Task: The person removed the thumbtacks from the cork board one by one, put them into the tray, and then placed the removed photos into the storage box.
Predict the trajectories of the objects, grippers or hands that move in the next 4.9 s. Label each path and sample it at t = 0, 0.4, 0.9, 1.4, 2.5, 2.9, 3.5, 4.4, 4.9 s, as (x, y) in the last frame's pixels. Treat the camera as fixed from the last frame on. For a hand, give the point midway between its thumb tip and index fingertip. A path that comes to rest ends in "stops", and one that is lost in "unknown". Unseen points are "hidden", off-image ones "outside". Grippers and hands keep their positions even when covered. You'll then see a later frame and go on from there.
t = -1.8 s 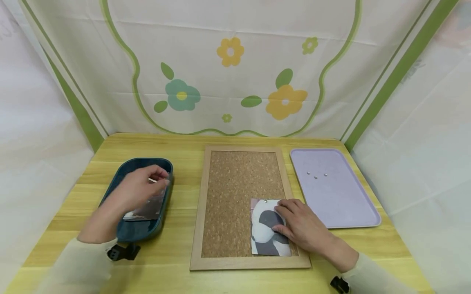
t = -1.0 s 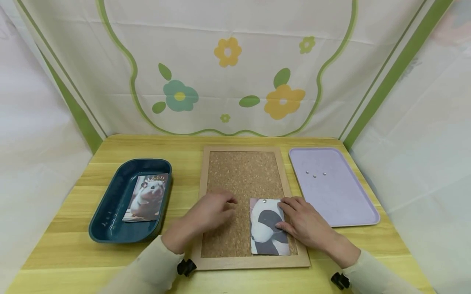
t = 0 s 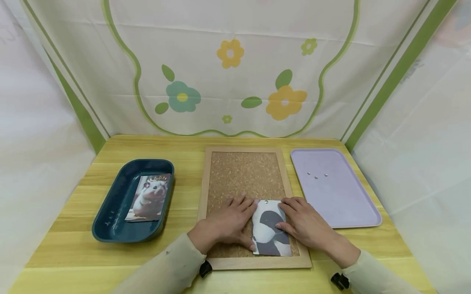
right hand: (279, 217) (279, 216) (280, 214) (280, 207) (267, 201) stops

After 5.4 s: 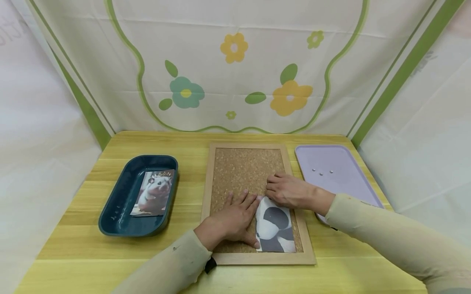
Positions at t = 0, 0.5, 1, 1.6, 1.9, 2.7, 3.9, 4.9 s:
right hand: (271, 198) (271, 198) (270, 198) (269, 196) (271, 198) (270, 197) (279, 188) (309, 178)

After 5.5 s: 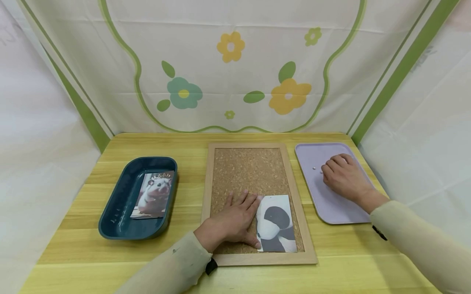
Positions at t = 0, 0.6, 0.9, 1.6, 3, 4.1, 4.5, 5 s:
right hand: (329, 172) (336, 172) (335, 172) (312, 184) (286, 218) stops

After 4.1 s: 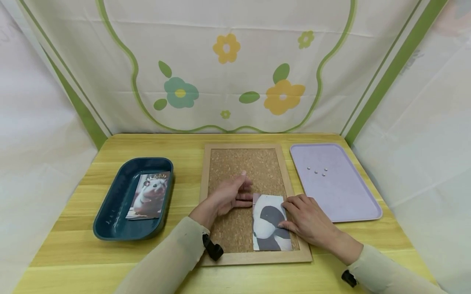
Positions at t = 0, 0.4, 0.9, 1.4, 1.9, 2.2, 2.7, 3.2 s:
panda photo: (272, 222) (271, 222) (273, 222) (273, 222) (271, 220) (262, 211) (242, 195) (228, 187)
left hand: (249, 180) (256, 189) (256, 196) (261, 216) (261, 214) (251, 204) (230, 189) (215, 181)

